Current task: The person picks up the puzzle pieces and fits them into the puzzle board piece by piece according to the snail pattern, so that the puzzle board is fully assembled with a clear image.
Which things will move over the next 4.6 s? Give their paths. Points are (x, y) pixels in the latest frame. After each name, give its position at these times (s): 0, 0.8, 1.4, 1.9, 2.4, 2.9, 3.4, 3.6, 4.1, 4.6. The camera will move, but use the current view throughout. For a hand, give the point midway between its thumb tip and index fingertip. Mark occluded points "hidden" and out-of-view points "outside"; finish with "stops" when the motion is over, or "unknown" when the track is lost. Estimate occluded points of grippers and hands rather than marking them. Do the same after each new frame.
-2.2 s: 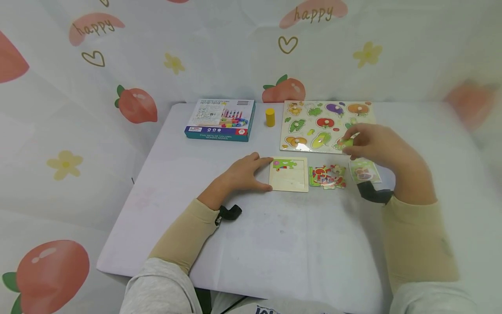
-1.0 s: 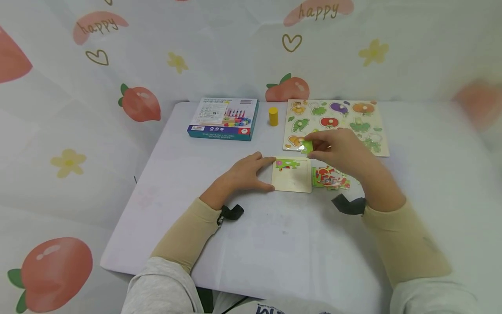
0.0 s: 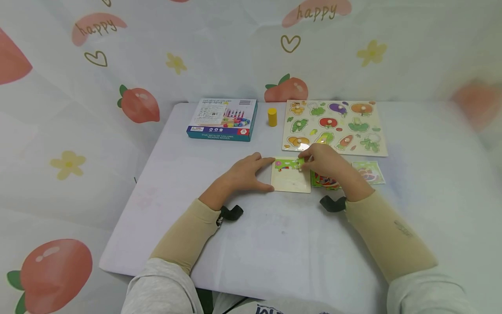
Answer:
right hand: (298, 163) (299, 165) (299, 168) (299, 164) (306, 160) (314, 167) (316, 175) (317, 176) (316, 176) (323, 169)

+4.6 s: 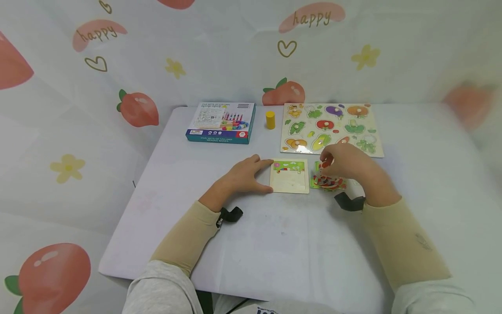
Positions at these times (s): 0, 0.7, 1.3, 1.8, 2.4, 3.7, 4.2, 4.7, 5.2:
green and red edge puzzle piece: (322, 166) (330, 154) (316, 142) (289, 155) (280, 164) (279, 173) stops
right hand: (321, 169) (330, 157) (318, 146) (291, 155) (278, 165) (277, 177) (279, 179) (278, 177) (287, 164)

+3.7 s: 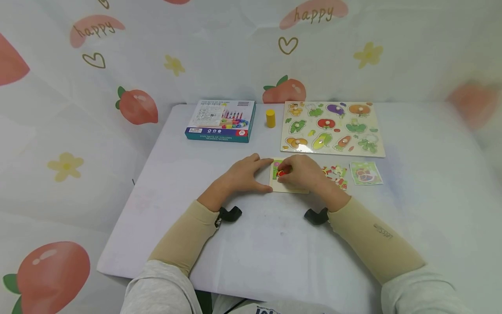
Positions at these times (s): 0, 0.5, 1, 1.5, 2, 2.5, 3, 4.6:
right hand: (277, 176) (278, 179) (278, 177) (287, 164) (303, 152) (324, 146) (337, 147) (329, 173)

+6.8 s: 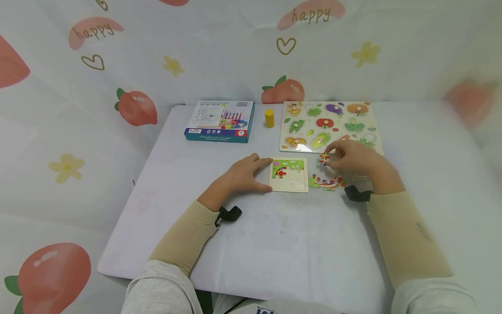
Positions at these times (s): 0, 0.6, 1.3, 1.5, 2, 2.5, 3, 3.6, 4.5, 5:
red striped center puzzle piece: (325, 159) (332, 145) (329, 143) (322, 143) (304, 153) (290, 167) (287, 174) stops
right hand: (327, 160) (333, 147) (332, 145) (326, 146) (306, 156) (290, 168) (288, 174) (290, 175) (288, 176) (288, 171)

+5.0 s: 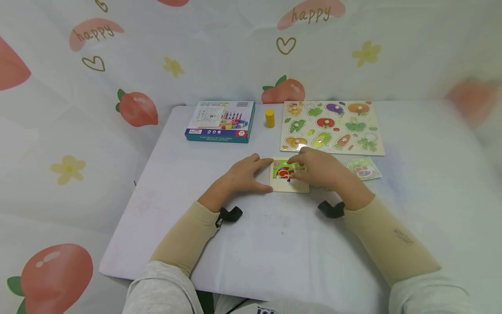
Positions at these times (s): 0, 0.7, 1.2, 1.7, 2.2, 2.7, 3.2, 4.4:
pale green and cream edge puzzle piece: (337, 167) (337, 167) (337, 167) (337, 167) (337, 167) (337, 167) (337, 167) (348, 151)
right hand: (289, 172) (305, 160) (320, 150) (337, 150) (350, 154) (346, 161) (339, 170) (349, 153)

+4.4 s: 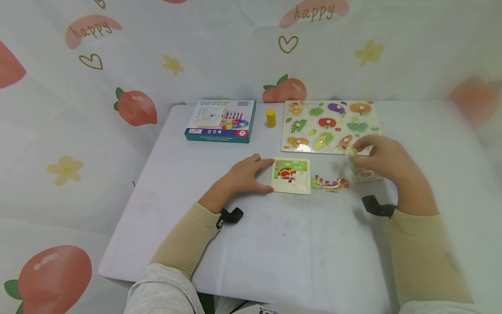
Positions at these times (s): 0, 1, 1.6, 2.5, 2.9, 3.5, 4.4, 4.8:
pale green and cream edge puzzle piece: (351, 152) (331, 150) (302, 163) (301, 173) stops
right hand: (352, 154) (334, 153) (306, 163) (302, 173) (300, 178) (300, 181) (302, 175) (310, 172)

